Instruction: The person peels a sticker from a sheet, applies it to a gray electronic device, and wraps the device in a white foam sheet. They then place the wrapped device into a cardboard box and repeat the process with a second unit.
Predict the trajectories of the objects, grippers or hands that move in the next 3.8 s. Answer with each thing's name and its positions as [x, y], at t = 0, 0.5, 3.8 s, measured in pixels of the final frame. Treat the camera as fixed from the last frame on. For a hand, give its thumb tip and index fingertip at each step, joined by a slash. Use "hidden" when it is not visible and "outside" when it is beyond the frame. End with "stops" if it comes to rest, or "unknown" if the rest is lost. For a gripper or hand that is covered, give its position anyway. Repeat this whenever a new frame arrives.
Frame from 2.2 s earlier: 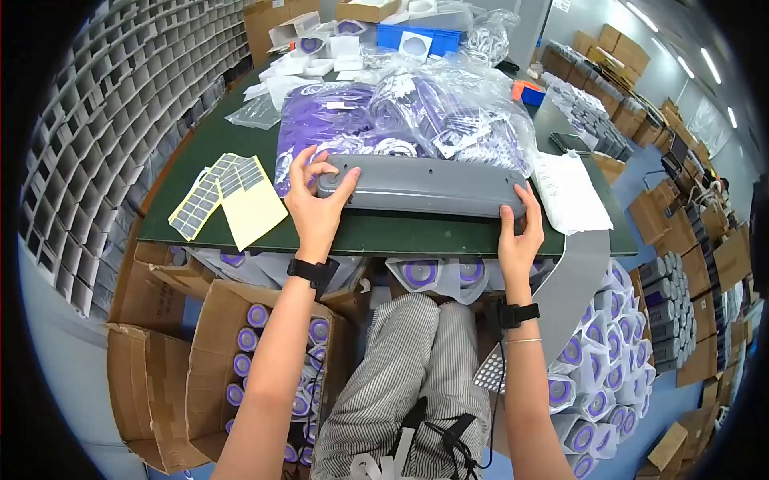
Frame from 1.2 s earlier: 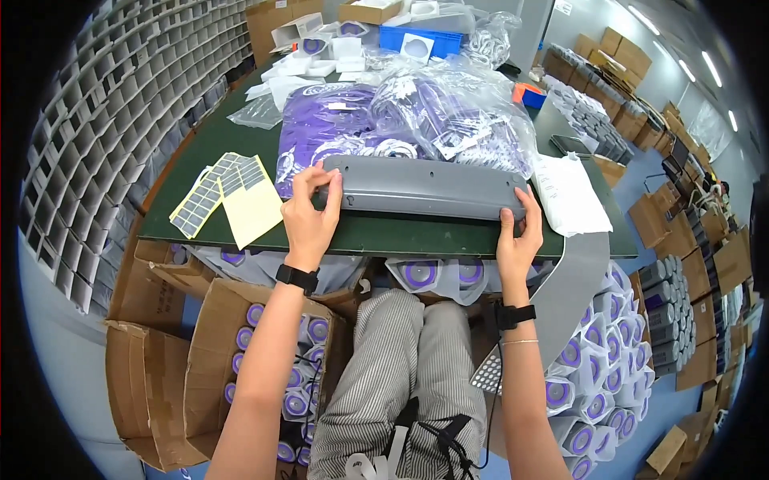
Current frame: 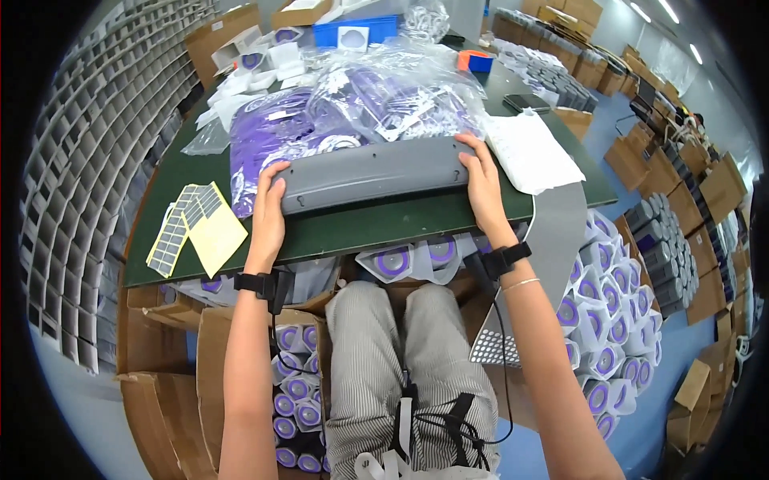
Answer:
left hand: [279, 179]/[288, 168] [276, 174]/[286, 168] [255, 171]/[266, 153]
right hand: [463, 156]/[456, 140] [469, 149]/[454, 133] [454, 139]/[451, 127]

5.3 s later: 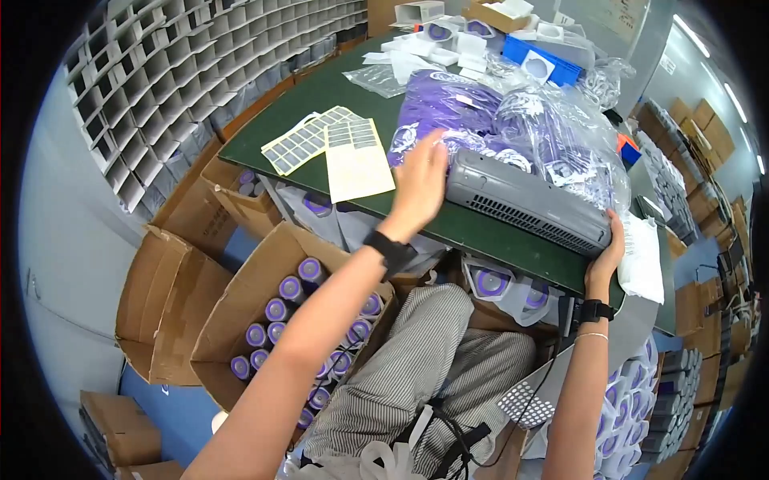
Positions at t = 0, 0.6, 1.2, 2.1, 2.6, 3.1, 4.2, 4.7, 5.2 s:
yellow sticker sheet: [357, 160] [363, 181] [359, 202] [348, 204] [368, 177] stops
small silver label sticker: hidden hidden [367, 171] [489, 190] [563, 207] [550, 206] stops
left hand: [435, 146]/[434, 136] [355, 171]/[349, 143] [364, 199]/[356, 146] [359, 190]/[354, 145] [467, 169]/[459, 135] [534, 224]/[535, 176] [533, 224]/[533, 175] [541, 217]/[534, 175] [539, 224]/[530, 175]
right hand: [617, 223]/[607, 210] [542, 185]/[552, 179] [366, 173]/[363, 168] [357, 156]/[358, 152] [572, 207]/[572, 210] [565, 208]/[564, 208] stops

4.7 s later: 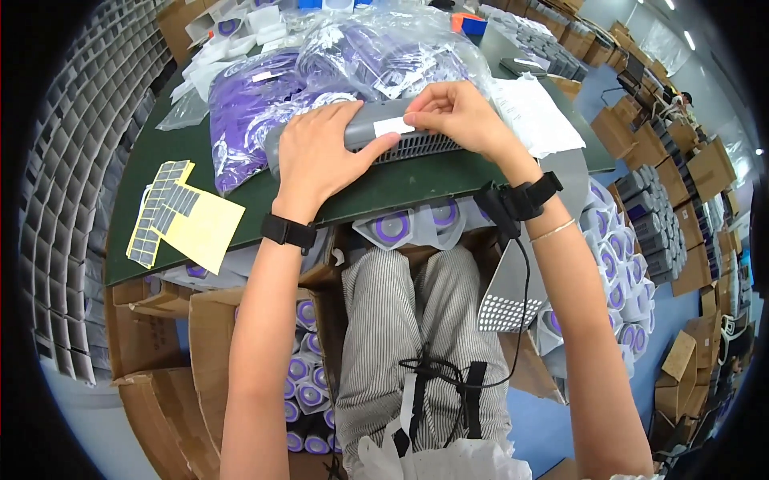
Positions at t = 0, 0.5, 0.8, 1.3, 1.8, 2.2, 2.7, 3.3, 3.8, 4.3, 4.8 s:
gray and purple tower fan: [375, 131] [374, 132] [374, 131] [377, 132] [388, 134] [388, 133] [380, 134] [393, 72] [430, 47] [449, 41] [480, 51]
small silver label sticker: [393, 126] [394, 128] [394, 127] [395, 126] [396, 125] [389, 128] [381, 127] [429, 81] [461, 73] hidden hidden
left hand: [389, 142]/[359, 105] [391, 150]/[355, 108] [391, 148]/[359, 106] [378, 126]/[355, 106] [384, 123]/[359, 106] [396, 116]/[351, 114] [299, 132]/[278, 112] [379, 5]/outside outside outside [507, 64]/[455, 15]
right hand: [408, 119]/[410, 119] [408, 120]/[412, 120] [407, 119]/[411, 119] [407, 119]/[410, 118] [468, 93]/[468, 90] [466, 99]/[457, 97] [465, 97]/[458, 96] [459, 112]/[433, 113] [457, 120]/[452, 120] [420, 150]/[444, 117] [442, 149]/[466, 114]

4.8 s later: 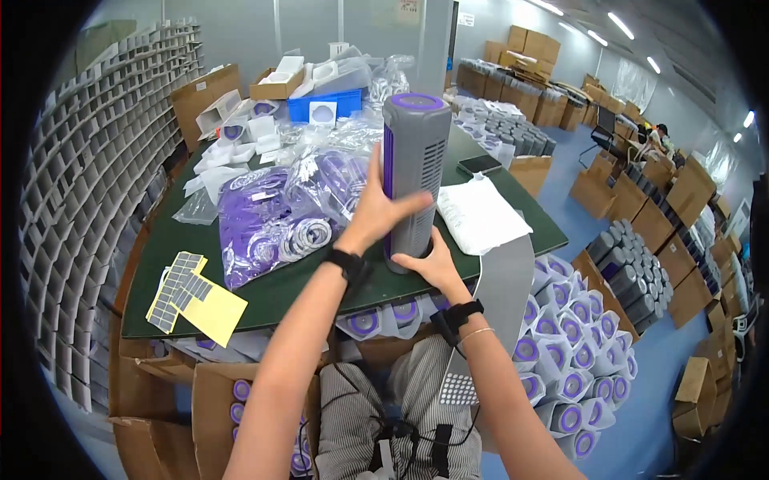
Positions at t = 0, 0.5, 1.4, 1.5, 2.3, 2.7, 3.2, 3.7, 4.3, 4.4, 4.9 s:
white foam sleeve: [483, 214] [483, 214] [483, 214] [483, 214] [472, 203] [564, 180] [561, 259] [552, 223] [469, 120] [462, 108] [401, 65]
left hand: [426, 192]/[393, 150] [439, 209]/[398, 183] [435, 206]/[395, 185] [432, 205]/[389, 185] [501, 273]/[491, 218] [502, 263]/[479, 213] [506, 264]/[516, 257] [516, 244]/[513, 229] [496, 20]/[480, 2] [478, 2]/outside outside
right hand: [395, 258]/[420, 223] [390, 264]/[415, 225] [393, 274]/[428, 218] [406, 271]/[434, 223] [493, 226]/[495, 224] [623, 195]/[616, 196] [627, 232]/[612, 247] [622, 182]/[607, 198] [505, 6]/[487, 22] outside outside

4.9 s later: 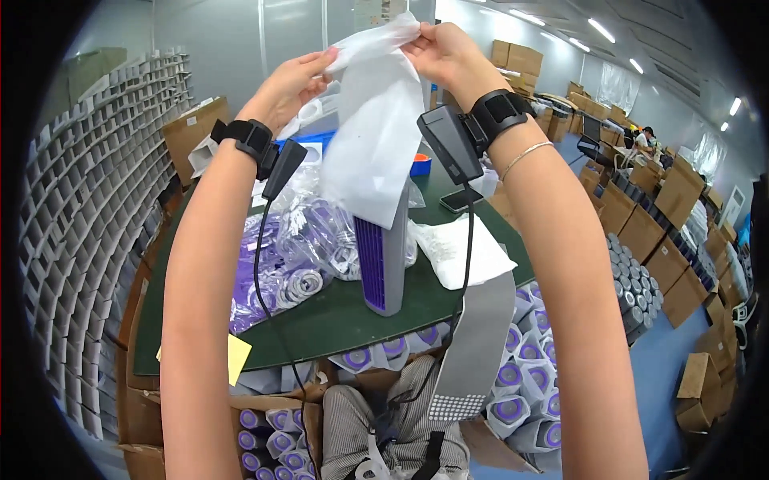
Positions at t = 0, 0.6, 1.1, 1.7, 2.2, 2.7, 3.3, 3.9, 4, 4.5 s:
gray and purple tower fan: [381, 246] [381, 246] [381, 246] [388, 229] [337, 273] [220, 475] [265, 459] [289, 443] stops
white foam sleeve: [373, 126] [351, 137] [358, 191] [390, 221] [338, 272] [217, 473] [264, 459] [286, 443] stops
long gray strip of adhesive dots: [478, 342] [478, 342] [478, 342] [478, 342] [478, 342] [478, 342] [457, 358] [457, 363] [454, 365] [442, 372]
left hand: [337, 49]/[339, 57] [369, 197]/[347, 176] [370, 239]/[348, 237] [402, 250]/[373, 207] [358, 295]/[331, 271] [193, 473]/[210, 458] [252, 450]/[261, 446] [260, 448]/[263, 444] [256, 456]/[258, 452] [286, 429]/[270, 419]
right hand: [416, 18]/[398, 19] [406, 159]/[407, 154] [416, 234]/[415, 232] [371, 282]/[390, 223] [373, 348]/[391, 294] [348, 439]/[334, 426] [389, 429]/[380, 424] [401, 440]/[395, 435] stops

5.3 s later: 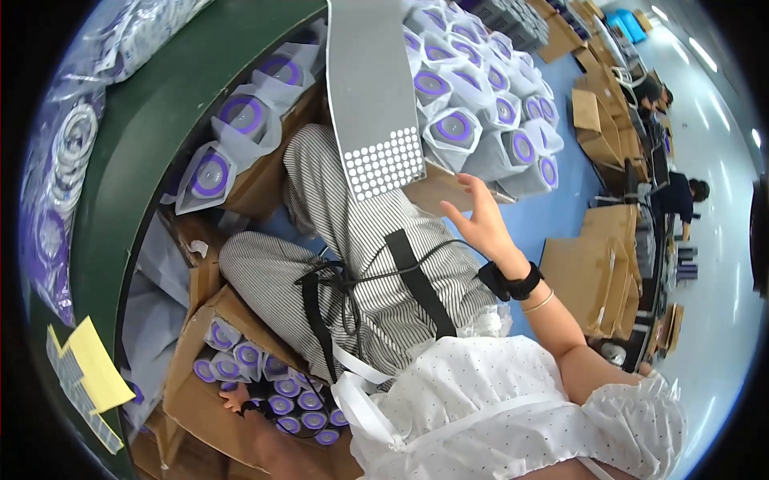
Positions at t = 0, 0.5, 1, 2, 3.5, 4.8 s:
long gray strip of adhesive dots: [370, 90] [367, 83] [363, 64] [356, 73] [386, 32] outside
gray and purple tower fan: hidden [225, 476] [136, 234] [129, 101] [146, 74] [146, 74]
left hand: [240, 379]/[216, 391] outside unknown
right hand: [446, 203]/[463, 175] [426, 165]/[423, 159] [443, 159]/[443, 151] [424, 135]/[428, 116] [437, 94]/[438, 81] [523, 43]/[543, 35]

